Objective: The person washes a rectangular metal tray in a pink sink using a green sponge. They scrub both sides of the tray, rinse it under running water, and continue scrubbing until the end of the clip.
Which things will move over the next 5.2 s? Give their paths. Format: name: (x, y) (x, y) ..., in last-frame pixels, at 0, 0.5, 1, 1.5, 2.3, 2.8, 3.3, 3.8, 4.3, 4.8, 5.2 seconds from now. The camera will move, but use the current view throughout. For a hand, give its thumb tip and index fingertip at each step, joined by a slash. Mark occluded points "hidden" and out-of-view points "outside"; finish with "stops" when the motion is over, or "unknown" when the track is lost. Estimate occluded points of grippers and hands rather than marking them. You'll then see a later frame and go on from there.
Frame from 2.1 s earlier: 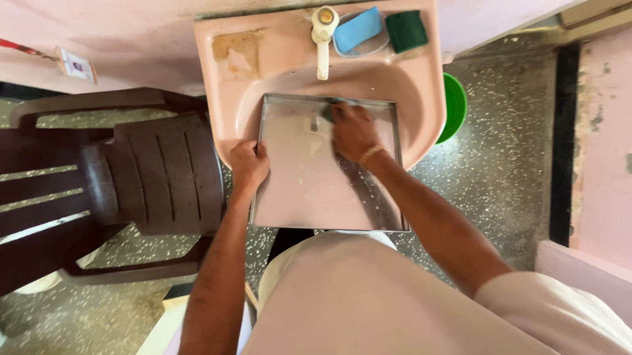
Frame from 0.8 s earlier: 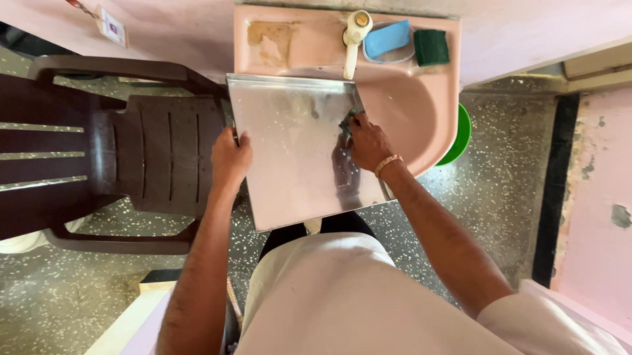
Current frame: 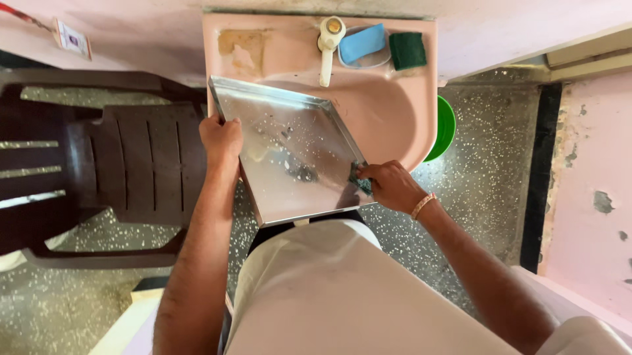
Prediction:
rectangular metal tray: (291, 151) (292, 150) (290, 143) (289, 147) (287, 146) (291, 145) (291, 144) (287, 145) (285, 145) stops
green scrubbing sponge: (361, 178) (336, 139) (353, 158) (365, 151) (339, 134) (334, 123) (336, 122) (333, 129) (332, 119) (332, 116) (337, 132)
left hand: (236, 119)/(239, 116) (235, 122)/(237, 117) (244, 113)/(246, 104) (242, 128)/(239, 113) (242, 131)/(241, 119) (246, 132)/(245, 124) (243, 132)/(245, 122) (240, 129)/(242, 120) (240, 128)/(240, 121) (236, 129)/(238, 119) (234, 129)/(237, 119)
right hand: (379, 182)/(358, 177) (354, 150)/(333, 127) (356, 162)/(348, 150) (360, 145)/(363, 140) (347, 132)/(341, 122) (343, 122)/(334, 116) (345, 124)/(339, 118) (342, 130)/(337, 119) (341, 117)/(337, 114) (332, 114)/(339, 116) (338, 121)/(345, 126)

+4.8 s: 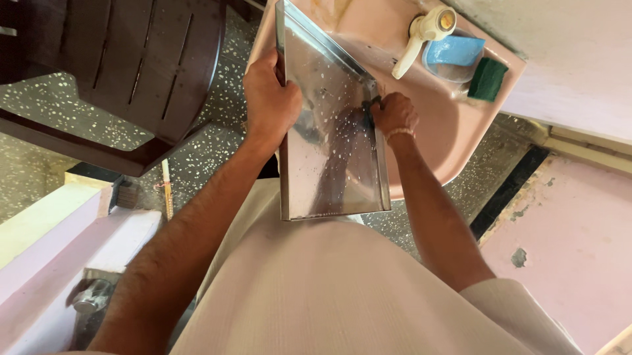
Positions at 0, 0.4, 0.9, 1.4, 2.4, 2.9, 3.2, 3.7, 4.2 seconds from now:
rectangular metal tray: (331, 121) (330, 123) (335, 123) (337, 126) (341, 130) (338, 131) (343, 128) (340, 129) (344, 131)
green scrubbing sponge: (373, 106) (369, 125) (372, 108) (371, 127) (371, 111) (372, 121) (373, 91) (374, 134) (372, 104)
right hand: (374, 105)/(380, 110) (376, 115)/(379, 123) (380, 101)/(382, 109) (378, 117)/(381, 126) (379, 102)/(384, 115) (381, 109)/(388, 119) (382, 86)/(390, 91) (380, 125)/(384, 134) (381, 96)/(387, 105)

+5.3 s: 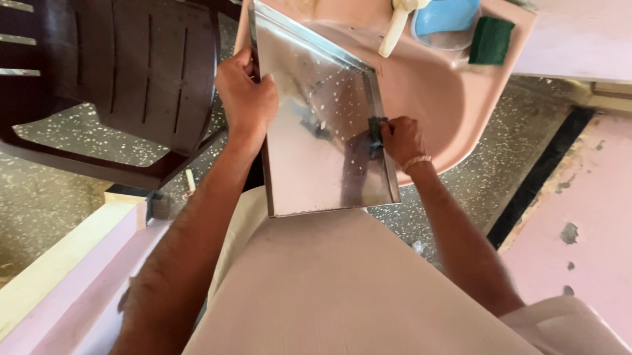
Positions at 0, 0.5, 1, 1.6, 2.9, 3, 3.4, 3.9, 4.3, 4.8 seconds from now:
rectangular metal tray: (322, 115) (327, 114) (327, 116) (331, 121) (322, 116) (322, 115) (333, 117) (330, 116) (333, 120) (340, 120)
green scrubbing sponge: (377, 133) (372, 87) (373, 98) (395, 157) (381, 182) (400, 172) (318, 199) (342, 183) (384, 182) (303, 193)
left hand: (264, 74)/(270, 50) (269, 71)/(273, 53) (270, 68)/(273, 40) (276, 75)/(281, 58) (272, 86)/(273, 63) (272, 87)/(272, 63) (276, 84)/(279, 62) (274, 83)/(275, 60) (278, 84)/(281, 62) (285, 82)/(288, 59)
right hand: (385, 122)/(389, 131) (381, 76)/(390, 87) (379, 84)/(386, 92) (407, 154)/(396, 147) (393, 187)/(378, 181) (408, 181)/(393, 176) (332, 198)/(340, 190) (349, 182)/(343, 178) (388, 178)/(383, 178) (309, 198)/(309, 193)

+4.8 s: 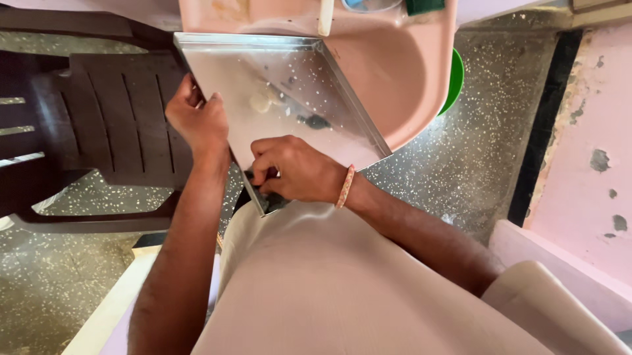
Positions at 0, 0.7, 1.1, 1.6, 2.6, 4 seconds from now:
rectangular metal tray: (283, 111) (285, 113) (288, 120) (292, 119) (294, 117) (290, 125)
green scrubbing sponge: (263, 187) (306, 164) (274, 139) (287, 161) (301, 133) (309, 58)
right hand: (270, 190)/(268, 186) (332, 166)/(327, 169) (306, 155)/(295, 155) (314, 169)/(303, 163) (317, 146)/(311, 144) (280, 60)/(308, 50)

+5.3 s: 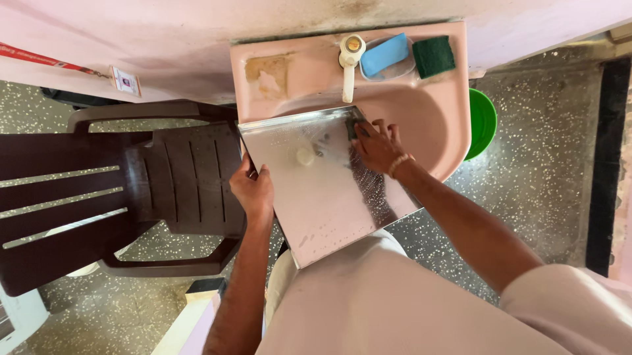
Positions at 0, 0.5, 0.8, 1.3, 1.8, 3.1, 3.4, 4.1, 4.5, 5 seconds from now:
rectangular metal tray: (324, 180) (328, 177) (334, 179) (339, 165) (343, 160) stops
green scrubbing sponge: (354, 128) (293, 126) (324, 134) (283, 179) (333, 106) (334, 126) (290, 180) (313, 154) (292, 210) (289, 194)
left hand: (265, 166)/(253, 146) (267, 166)/(260, 148) (268, 164)/(265, 157) (269, 129)/(270, 119) (271, 133)/(265, 119) (266, 131)/(264, 115) (266, 129)/(264, 113) (271, 132)/(269, 118) stops
right hand: (355, 142)/(359, 125) (295, 156)/(290, 127) (328, 150)/(318, 132) (297, 183)/(284, 176) (333, 122)/(333, 106) (333, 133)/(327, 129) (290, 186)/(288, 183) (315, 156)/(313, 160) (300, 214)/(293, 208) (293, 209)/(286, 201)

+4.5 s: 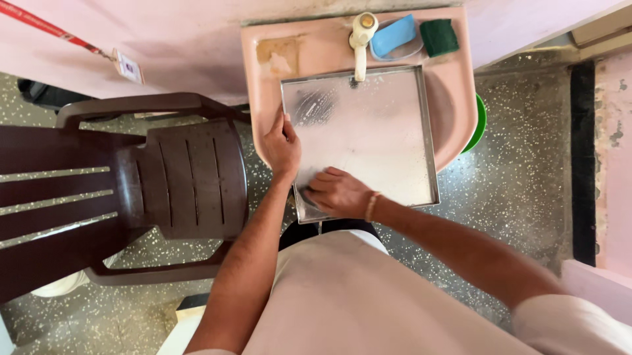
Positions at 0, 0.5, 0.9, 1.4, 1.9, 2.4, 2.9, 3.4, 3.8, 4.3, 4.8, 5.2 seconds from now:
rectangular metal tray: (359, 143) (361, 143) (364, 142) (361, 147) (362, 145) (348, 137) (360, 147) (362, 144) (363, 150) (364, 149) (352, 161) (342, 167)
green scrubbing sponge: (310, 194) (307, 178) (300, 118) (331, 105) (329, 109) (312, 137) (380, 111) (384, 167) (413, 109) (414, 90) (401, 134) (413, 128)
left hand: (286, 117)/(282, 101) (284, 119)/(283, 100) (285, 121)/(285, 103) (288, 116)/(285, 104) (289, 115)/(285, 99) (289, 118)/(286, 105) (287, 123)/(285, 110) (291, 116)/(289, 100) (294, 124)/(292, 104) (295, 121)/(292, 101) (288, 126)/(288, 110) (276, 128)/(274, 121)
right hand: (319, 198)/(312, 192) (312, 192)/(304, 185) (307, 152)/(297, 125) (333, 123)/(326, 116) (341, 126)/(328, 115) (321, 149)/(310, 133) (362, 133)/(359, 131) (387, 173)/(383, 167) (391, 134)/(417, 104) (383, 110)/(416, 90) (399, 143)/(405, 136) (418, 127)/(421, 123)

